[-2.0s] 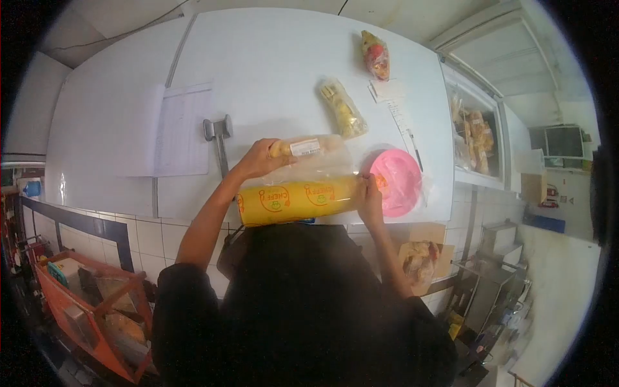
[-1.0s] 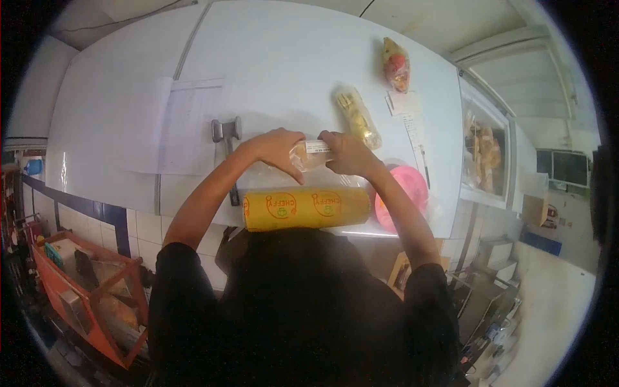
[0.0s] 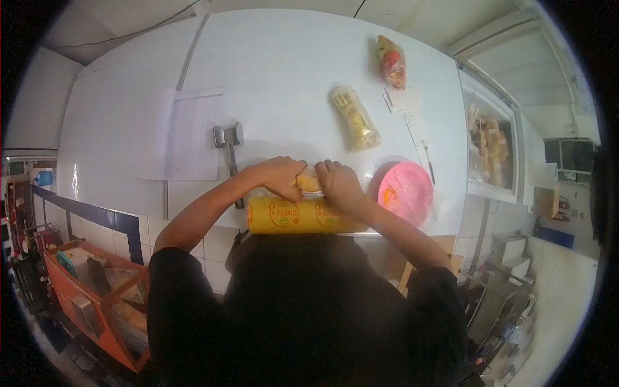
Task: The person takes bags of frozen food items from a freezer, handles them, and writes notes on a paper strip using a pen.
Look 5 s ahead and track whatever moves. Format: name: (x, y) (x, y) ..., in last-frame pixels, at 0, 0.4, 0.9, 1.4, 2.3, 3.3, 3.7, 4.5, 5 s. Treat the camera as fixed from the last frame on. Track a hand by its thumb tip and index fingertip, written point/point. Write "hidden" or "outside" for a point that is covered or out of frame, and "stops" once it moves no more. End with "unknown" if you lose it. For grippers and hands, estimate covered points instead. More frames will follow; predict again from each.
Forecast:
yellow cling film roll: (308, 215) (308, 215) (308, 215) (308, 215) (305, 198) (327, 214) (314, 215) stops
small clear pack of orange nuggets: (309, 181) (320, 186) (316, 187) (316, 200) (319, 177) (331, 136) (335, 147) (331, 166) (337, 166)
left hand: (296, 199)/(295, 178) (304, 195)/(308, 175) (301, 206)/(308, 188) (306, 210)/(313, 188) (273, 183)/(270, 179) (337, 270)/(327, 262) (321, 264)/(313, 254) (345, 183)/(353, 144) (338, 171)/(349, 160)
right hand: (325, 180)/(324, 173) (336, 201)/(326, 175) (327, 195)/(325, 178) (313, 214)/(313, 195) (319, 195)/(328, 173) (318, 148)/(347, 129) (321, 154)/(353, 131) (317, 175)/(338, 156) (340, 188)/(340, 151)

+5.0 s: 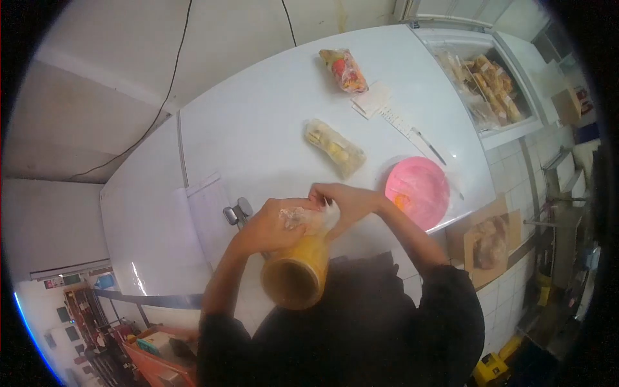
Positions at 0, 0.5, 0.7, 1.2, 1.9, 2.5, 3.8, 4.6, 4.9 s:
yellow cling film roll: (298, 265) (296, 258) (289, 262) (293, 279) (316, 243) (320, 244) (324, 252) (324, 247) (319, 244)
small clear pack of orange nuggets: (309, 217) (301, 223) (299, 225) (284, 210) (304, 207) (307, 212) (325, 223) (270, 210) (267, 206)
left hand: (305, 225)/(315, 208) (303, 291)/(283, 268) (317, 276)/(294, 279) (279, 298)/(270, 289) (273, 257)/(277, 251) (283, 224)/(270, 212) (323, 236)/(322, 219) (282, 205)/(263, 200) (279, 207)/(275, 203)
right hand: (325, 232)/(312, 199) (311, 244)/(295, 225) (307, 245)/(295, 223) (284, 231)/(288, 206) (301, 214)/(316, 194) (306, 226)/(310, 200) (351, 215)/(362, 205) (314, 293)/(336, 279) (314, 285)/(336, 266)

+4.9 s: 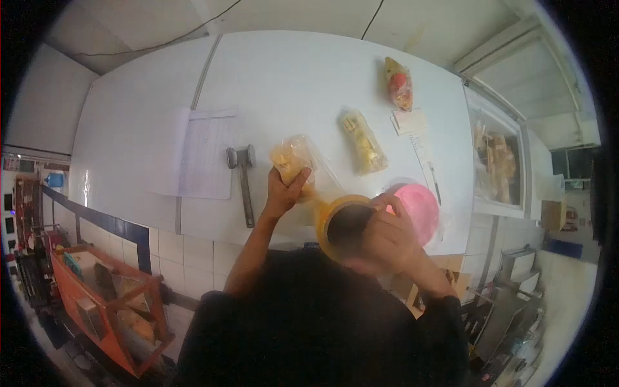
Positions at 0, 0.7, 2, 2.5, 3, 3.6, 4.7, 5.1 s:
small clear pack of orange nuggets: (293, 164) (301, 173) (311, 171) (307, 173) (310, 174) (315, 154) (305, 166) (308, 152)
left hand: (306, 170)/(301, 164) (309, 179)/(300, 176) (299, 195)/(297, 180) (291, 201)/(293, 180) (294, 202)/(290, 187) (309, 188)/(310, 162) (312, 172)/(306, 158) (316, 159)/(303, 149)
right hand: (341, 260)/(373, 247) (309, 166)/(308, 136) (324, 169)/(324, 151) (324, 167)/(326, 152) (328, 167)/(325, 152) (330, 141)/(329, 128) (324, 179)/(320, 179) (328, 170)/(325, 166)

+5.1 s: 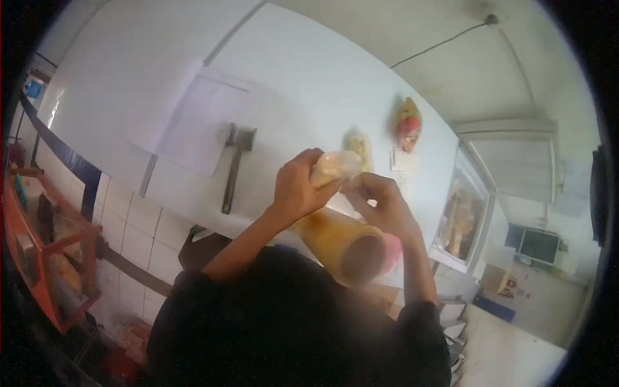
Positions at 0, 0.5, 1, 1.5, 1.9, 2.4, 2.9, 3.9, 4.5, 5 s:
yellow cling film roll: (339, 242) (339, 242) (334, 237) (328, 239) (324, 229) (319, 181) (326, 224) (313, 219) stops
small clear pack of orange nuggets: (336, 169) (336, 149) (335, 144) (333, 144) (304, 112) (287, 79) (223, 33) (416, 327) (424, 278) (430, 196)
left hand: (340, 179)/(328, 163) (343, 152)/(330, 144) (346, 149)/(335, 139) (347, 120)/(337, 113) (305, 88)/(296, 85) (277, 45)/(265, 50) outside (436, 349)/(446, 323) (437, 249)/(428, 246) (401, 214)/(397, 208)
right hand: (350, 195)/(348, 190) (348, 208)/(343, 208) (341, 275)/(356, 210) (343, 280)/(350, 223) (341, 281)/(341, 235) (347, 232)/(343, 204) (351, 266)/(352, 208) (434, 330)/(426, 313) (422, 287)/(421, 278) (435, 205)/(432, 214)

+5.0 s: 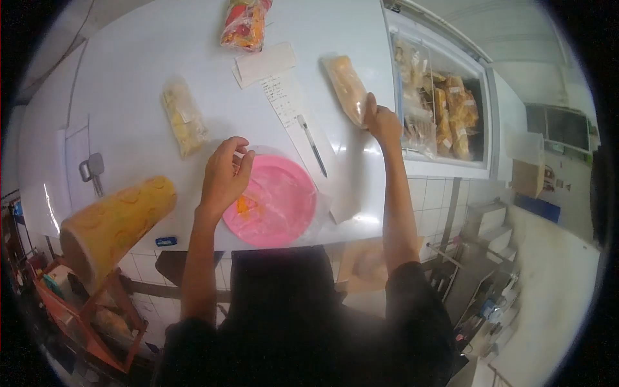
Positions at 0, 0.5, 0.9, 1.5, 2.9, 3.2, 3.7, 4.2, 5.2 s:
pen: (312, 146) (318, 143) (326, 134) (324, 146) (327, 150) stops
left hand: (250, 150)/(245, 143) (275, 115)/(264, 106) (277, 116)/(265, 103) (277, 119)/(264, 106) stops
right hand: (368, 99)/(375, 115) (315, 138)/(321, 138) (320, 109)/(314, 123) (294, 133)/(300, 132) (297, 132)/(305, 132) (298, 131)/(305, 132) (299, 131)/(307, 132) (300, 130)/(307, 132) (304, 128)/(311, 130)

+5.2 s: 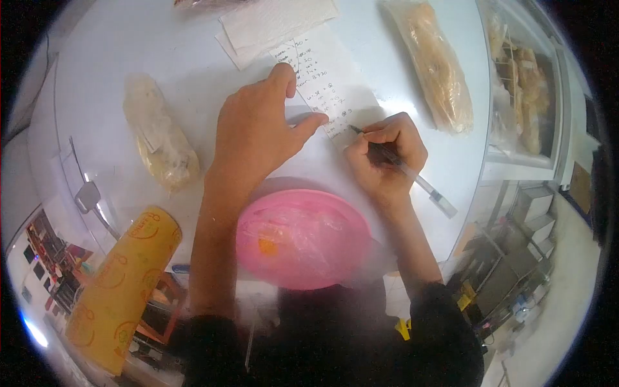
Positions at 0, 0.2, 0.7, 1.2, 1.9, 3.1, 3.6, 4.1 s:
small clear pack of orange nuggets: (435, 68) (435, 68) (435, 56) outside (104, 109) (144, 108) stops
clear pack of pale yellow food: (160, 132) (160, 132) (160, 132) (150, 99) outside outside outside hidden
pen: (402, 167) (418, 151) (363, 170) stops
left hand: (316, 120)/(286, 96) (316, 121)/(286, 96) (288, 146)/(275, 135) (185, 138)/(124, 116) (118, 92)/(104, 108) unknown
right hand: (360, 137)/(374, 143) (377, 147)/(386, 143) (426, 107)/(463, 78) outside (504, 62)/(500, 55) unknown

